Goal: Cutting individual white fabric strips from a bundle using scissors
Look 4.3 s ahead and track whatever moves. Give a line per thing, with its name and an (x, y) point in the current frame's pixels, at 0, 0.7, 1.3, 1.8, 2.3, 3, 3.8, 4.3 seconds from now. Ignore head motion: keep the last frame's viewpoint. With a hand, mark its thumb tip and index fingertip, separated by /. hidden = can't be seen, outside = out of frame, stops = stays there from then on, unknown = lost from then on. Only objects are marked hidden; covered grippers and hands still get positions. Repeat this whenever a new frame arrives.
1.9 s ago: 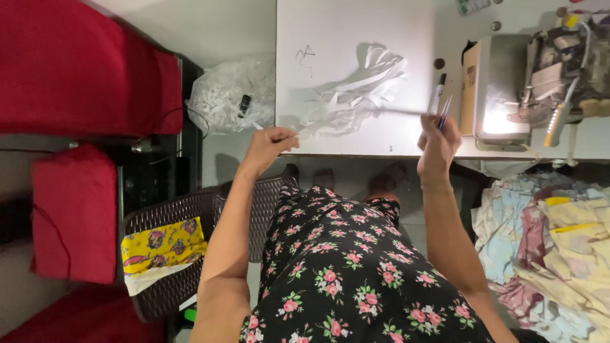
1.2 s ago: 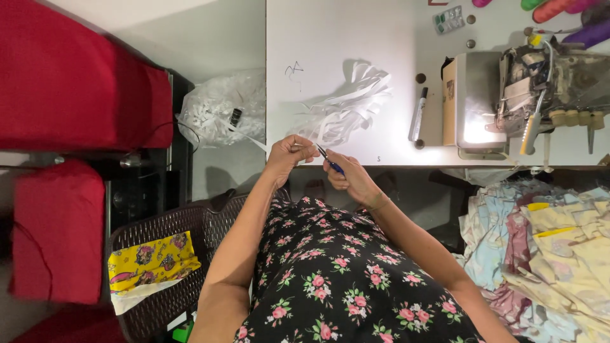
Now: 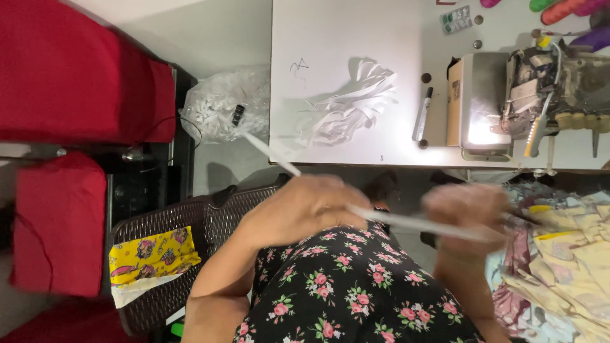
blue-handled thread snips: (368, 163) (398, 167) (392, 166) (393, 164) (369, 162) (326, 159) (324, 155) (382, 160)
long white fabric strip: (367, 214) (327, 167) (321, 166) (322, 167) (309, 135) (310, 141) (309, 150) (336, 167)
left hand: (360, 228)/(373, 214) (274, 168)/(272, 169) (268, 166)/(268, 167) (266, 166)/(267, 165) (302, 142)/(302, 142) (307, 143)/(305, 142) (312, 146)/(311, 144) (311, 175)/(309, 173)
right hand: (490, 240)/(487, 229) (384, 167)/(386, 170) (377, 167)/(381, 168) (376, 166)/(380, 169) (390, 117)/(381, 120) (323, 149)/(319, 166) (321, 149)/(321, 163) (362, 164)/(367, 161)

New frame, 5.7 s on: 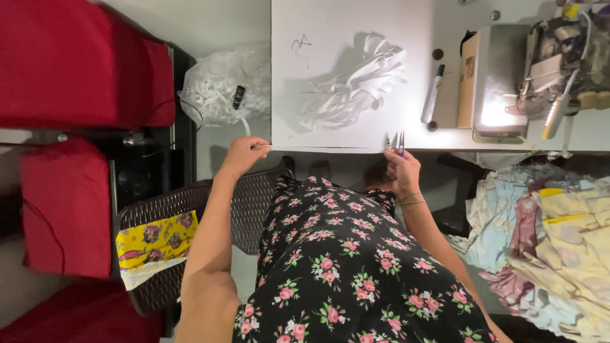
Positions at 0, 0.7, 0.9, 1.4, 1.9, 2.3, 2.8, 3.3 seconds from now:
blue-handled thread snips: (400, 146) (427, 121) (453, 75) (373, 127) (378, 124) (374, 122) (353, 123) (340, 126)
long white fabric strip: (326, 150) (340, 126) (355, 86) (347, 110) (349, 107) (347, 107) (332, 108) (324, 111)
left hand: (269, 150)/(270, 147) (278, 137)/(280, 134) (317, 120)/(316, 116) (344, 105)/(339, 105) (349, 103)/(343, 102) (348, 105)/(341, 104) (339, 111)/(333, 110) (327, 113)/(324, 111)
right hand: (385, 151)/(389, 152) (407, 123)/(410, 126) (439, 64)/(436, 69) (373, 113)/(362, 134) (377, 112)/(369, 135) (373, 109)/(366, 132) (350, 110)/(345, 133) (334, 113)/(332, 133)

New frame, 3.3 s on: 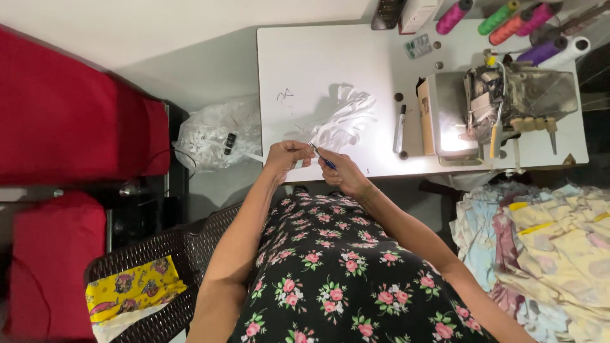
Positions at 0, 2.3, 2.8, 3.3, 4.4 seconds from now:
blue-handled thread snips: (325, 158) (497, 145) (382, 188) (381, 183) (378, 177)
long white fabric strip: (311, 148) (229, 190) (313, 203) (340, 187) (320, 186)
right hand: (319, 148)/(319, 164) (483, 157)/(475, 157) (366, 194)/(369, 192) (369, 183)/(370, 184) (365, 179)/(369, 182)

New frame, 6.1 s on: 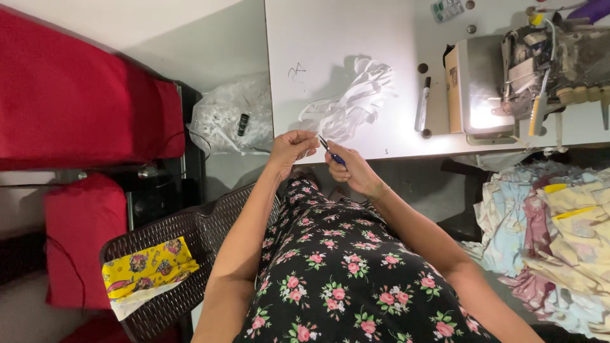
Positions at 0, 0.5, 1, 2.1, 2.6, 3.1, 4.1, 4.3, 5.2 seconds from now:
blue-handled thread snips: (332, 152) (328, 149) (351, 150) (399, 159) (398, 156) (343, 145) (334, 158) (363, 159) (396, 157)
long white fabric strip: (317, 135) (313, 138) (327, 156) (329, 166) (328, 165) (311, 135) (314, 165) (329, 170) (326, 167)
left hand: (319, 141)/(314, 135) (318, 140)/(308, 134) (333, 155)/(327, 147) (277, 170)/(275, 169) (273, 170)/(274, 169) (308, 139)/(307, 138) (319, 162)/(319, 155) (313, 174)/(312, 173) (273, 171)/(273, 168)
right hand: (330, 142)/(325, 160) (323, 139)/(324, 157) (330, 158)/(337, 154) (383, 162)/(388, 164) (383, 160)/(387, 163) (345, 139)/(342, 152) (318, 167)/(324, 164) (348, 164)/(352, 163) (380, 161)/(385, 163)

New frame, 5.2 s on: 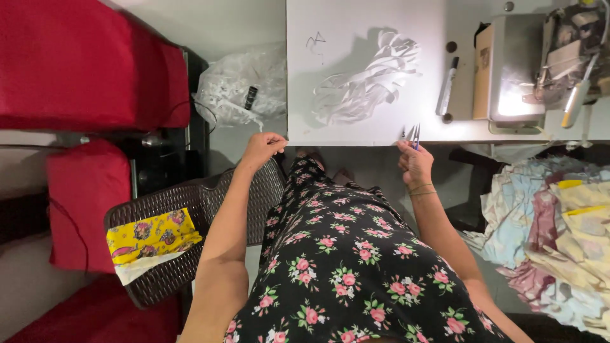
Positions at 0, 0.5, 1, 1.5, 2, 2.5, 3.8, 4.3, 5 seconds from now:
blue-handled thread snips: (416, 138) (451, 84) (347, 133) (344, 128) (374, 136) (419, 140) (418, 139) (419, 139) (455, 96)
long white fabric strip: (341, 144) (365, 88) (328, 116) (327, 115) (351, 146) (352, 143) (347, 140) (346, 139) (372, 94)
left hand: (286, 144)/(286, 141) (316, 119)/(314, 117) (329, 117)/(325, 116) (332, 118)/(327, 116) (355, 144)/(352, 139) (303, 148)/(299, 147) (291, 142)/(291, 141) (290, 141)/(290, 140) (341, 143)/(345, 138)
right hand: (398, 142)/(403, 144) (434, 81)/(439, 86) (344, 121)/(339, 138) (338, 119)/(339, 135) (360, 144)/(364, 142) (404, 142)/(407, 145) (403, 141)/(407, 143) (403, 140)/(407, 142) (436, 97)/(436, 102)

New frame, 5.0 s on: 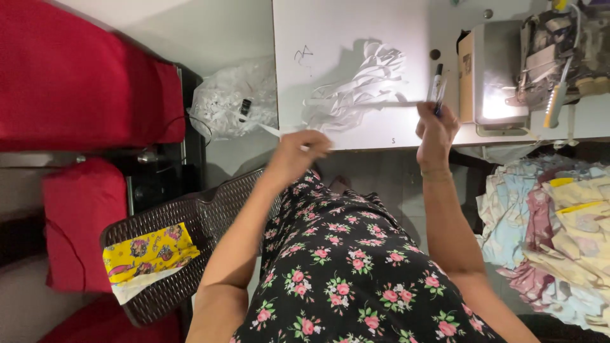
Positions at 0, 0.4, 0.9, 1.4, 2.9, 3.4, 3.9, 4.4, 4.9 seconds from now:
blue-handled thread snips: (438, 103) (431, 75) (329, 139) (321, 135) (393, 119) (576, 95) (550, 117) (385, 151) (408, 149)
long white fabric strip: (357, 105) (354, 96) (311, 117) (309, 119) (312, 135) (77, 97) (268, 84) (361, 161) (347, 153)
left hand: (329, 154)/(333, 149) (311, 121)/(312, 116) (310, 121)/(308, 118) (311, 123)/(308, 118) (264, 137)/(266, 135) unknown
right hand: (420, 105)/(420, 110) (411, 73)/(413, 75) (329, 126)/(322, 143) (316, 125)/(313, 142) (398, 122)/(392, 120) (598, 147)/(597, 137) (485, 157)/(509, 151) (370, 165)/(373, 159) (394, 148)/(397, 152)

